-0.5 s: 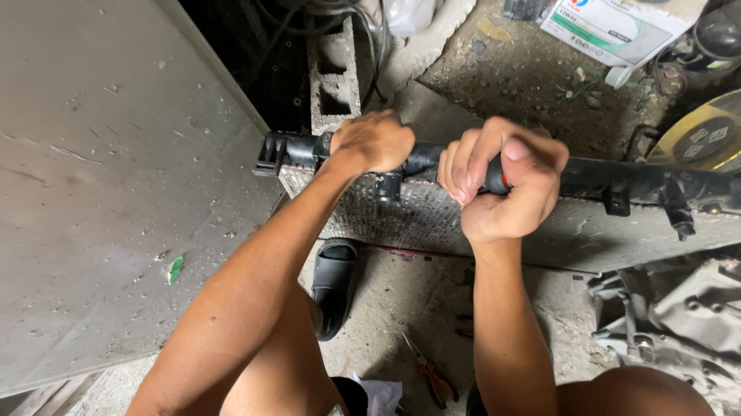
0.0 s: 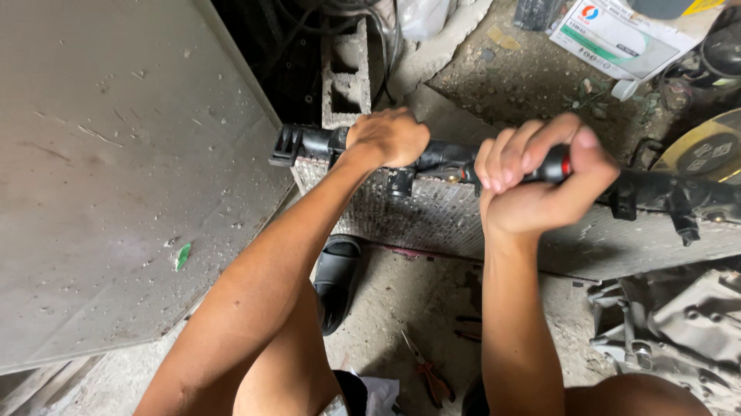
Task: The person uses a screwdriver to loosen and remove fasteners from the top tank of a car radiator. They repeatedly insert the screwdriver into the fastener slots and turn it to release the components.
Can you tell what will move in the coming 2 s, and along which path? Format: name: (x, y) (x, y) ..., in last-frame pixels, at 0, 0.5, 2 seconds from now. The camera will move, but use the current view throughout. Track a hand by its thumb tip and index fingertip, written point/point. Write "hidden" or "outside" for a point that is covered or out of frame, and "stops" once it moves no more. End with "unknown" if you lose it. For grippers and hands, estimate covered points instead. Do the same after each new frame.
black and red screwdriver: (509, 169) (521, 162) (483, 200)
right hand: (596, 131)/(535, 169) (621, 125)/(556, 159) (526, 183)/(488, 210)

